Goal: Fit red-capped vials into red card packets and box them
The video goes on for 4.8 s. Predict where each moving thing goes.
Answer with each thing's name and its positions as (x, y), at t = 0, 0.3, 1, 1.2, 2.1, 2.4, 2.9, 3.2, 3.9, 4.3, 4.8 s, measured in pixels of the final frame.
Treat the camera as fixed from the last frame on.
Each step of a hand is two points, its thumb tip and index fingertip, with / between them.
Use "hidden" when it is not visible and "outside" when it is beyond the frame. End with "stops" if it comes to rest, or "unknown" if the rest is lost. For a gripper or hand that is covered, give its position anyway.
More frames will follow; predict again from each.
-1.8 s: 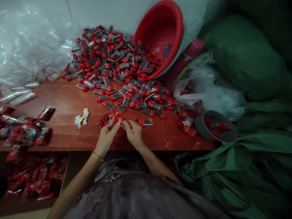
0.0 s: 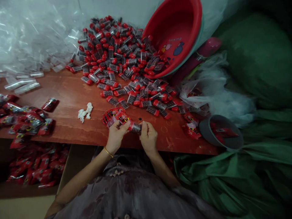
red-capped vial: (136, 128) (131, 127) (126, 127) (123, 125) (75, 108) (48, 103) stops
red card packet: (125, 122) (125, 122) (122, 121) (120, 119) (73, 108) (47, 104) stops
red-capped vial: hidden hidden hidden hidden hidden (140, 119) (138, 119) (141, 118) (141, 119) (142, 122) (137, 132)
red card packet: hidden hidden hidden hidden hidden (116, 117) (118, 115) (123, 112) (123, 118) (125, 120) (127, 124)
left hand: (130, 122)/(127, 122) (131, 122)/(130, 123) (128, 118)/(129, 119) (122, 118)/(125, 122) (79, 108)/(84, 109) (81, 102)/(86, 101) (116, 115)/(119, 114) (123, 114)/(124, 110) (125, 116)/(123, 116) (125, 116)/(123, 119) (126, 120)/(124, 121)
right hand: (144, 122)/(139, 125) (136, 125)/(133, 125) (130, 124)/(129, 127) (128, 124)/(128, 127) (130, 113)/(133, 110) (139, 119)/(141, 114) (137, 123)/(137, 120) (128, 117)/(125, 119) (136, 117)/(141, 113) (141, 123)/(145, 117) (144, 134)/(140, 131)

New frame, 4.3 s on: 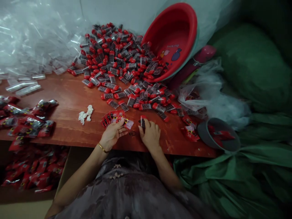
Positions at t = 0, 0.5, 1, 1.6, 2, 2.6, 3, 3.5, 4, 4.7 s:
red-capped vial: (142, 124) (137, 135) (135, 138) (134, 134) (134, 134) (135, 130) (127, 131) (119, 125) (90, 119) (52, 112)
red card packet: (125, 123) (127, 127) (126, 129) (125, 126) (125, 125) (126, 122) (124, 122) (118, 120) (90, 117) (50, 113)
red-capped vial: hidden hidden hidden hidden hidden hidden hidden hidden (141, 114) (139, 120)
left hand: (125, 118)/(124, 122) (127, 122)/(125, 124) (126, 122)/(125, 124) (132, 128)/(127, 128) (134, 130)/(131, 128) (132, 127)/(130, 128) (131, 125)/(129, 130) (124, 124)/(126, 130) (56, 104)/(71, 104) (118, 118)/(119, 114)
right hand: (141, 126)/(144, 119) (144, 137)/(140, 134) (142, 137)/(137, 136) (139, 136)/(136, 132) (140, 135)/(136, 131) (136, 133)/(134, 130) (132, 131)/(128, 131) (120, 128)/(126, 130) (138, 117)/(141, 109) (127, 123)/(126, 118)

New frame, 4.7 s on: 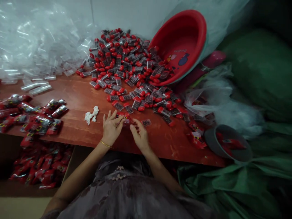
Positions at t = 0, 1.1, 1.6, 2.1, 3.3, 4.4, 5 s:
red-capped vial: (145, 123) (143, 128) (140, 136) (137, 130) (92, 117) (70, 115) (70, 115)
red card packet: (126, 119) (127, 124) (128, 127) (127, 125) (89, 116) (68, 115) (68, 115)
red card packet: hidden hidden hidden hidden hidden (126, 116) (132, 113)
left hand: (124, 120)/(124, 116) (127, 120)/(124, 123) (130, 124)/(128, 124) (134, 128)/(131, 125) (101, 117)/(105, 117) (123, 120)/(124, 114) (121, 117)/(118, 110)
right hand: (132, 125)/(131, 120) (143, 129)/(145, 126) (137, 139)/(136, 137) (134, 131)/(133, 130) (142, 119)/(149, 114) (127, 121)/(128, 119) (135, 113)/(134, 119)

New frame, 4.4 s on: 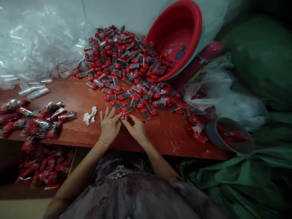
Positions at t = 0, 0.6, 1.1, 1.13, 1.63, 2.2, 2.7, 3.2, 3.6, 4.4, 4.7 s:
red-capped vial: hidden (132, 126) (132, 127) (132, 127) (132, 127) (133, 131) (134, 131) (130, 130) (129, 126) (114, 125) (114, 124)
red card packet: (125, 114) (131, 111) (122, 116) (122, 117) (119, 121) (123, 122) (124, 122) (121, 122) (119, 123) (107, 118) (110, 117)
left hand: (121, 119)/(122, 113) (120, 115)/(116, 109) (122, 117)/(121, 119) (122, 117)/(120, 119) (117, 118)/(115, 122) (122, 121)/(122, 125) (127, 124)/(126, 126) unknown
right hand: (125, 120)/(126, 118) (133, 111)/(132, 117) (127, 119)/(126, 124) (128, 120)/(126, 123) (135, 128)/(131, 124) (135, 137)/(134, 123) (134, 135)/(134, 123) (130, 133)/(130, 122) (128, 130)/(129, 124) (109, 131)/(117, 130) (110, 134)/(119, 131)

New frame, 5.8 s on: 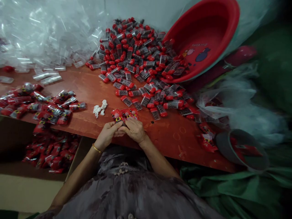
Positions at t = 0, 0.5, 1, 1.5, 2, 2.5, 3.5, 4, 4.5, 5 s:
red-capped vial: hidden hidden (155, 112) (148, 118) (152, 119) (150, 117) (144, 128) (142, 125) stops
left hand: (124, 122)/(124, 126) (121, 122)/(122, 130) (72, 101)/(86, 103) (128, 116)/(129, 114) (131, 115)/(128, 109) (130, 112)/(126, 113) (137, 119)/(135, 118) (140, 121)/(138, 123) (137, 116)/(136, 116) (137, 118)/(137, 122)
right hand: (118, 129)/(124, 128) (115, 129)/(116, 119) (149, 113)/(153, 108) (146, 124)/(145, 118) (135, 113)/(133, 121) (145, 118)/(149, 114) (143, 128)/(143, 128) (142, 125)/(140, 125) (137, 127)/(136, 125) (138, 125)/(136, 124)

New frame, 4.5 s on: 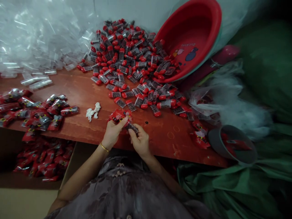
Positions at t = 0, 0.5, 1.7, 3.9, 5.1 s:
left hand: (129, 118)/(128, 118) (129, 120)/(129, 124) (132, 125)/(133, 123) (127, 118)/(126, 116) (131, 116)/(130, 119)
right hand: (130, 129)/(129, 126) (130, 127)/(129, 126) (126, 129)/(125, 131) (130, 116)/(129, 124) (145, 127)/(147, 117)

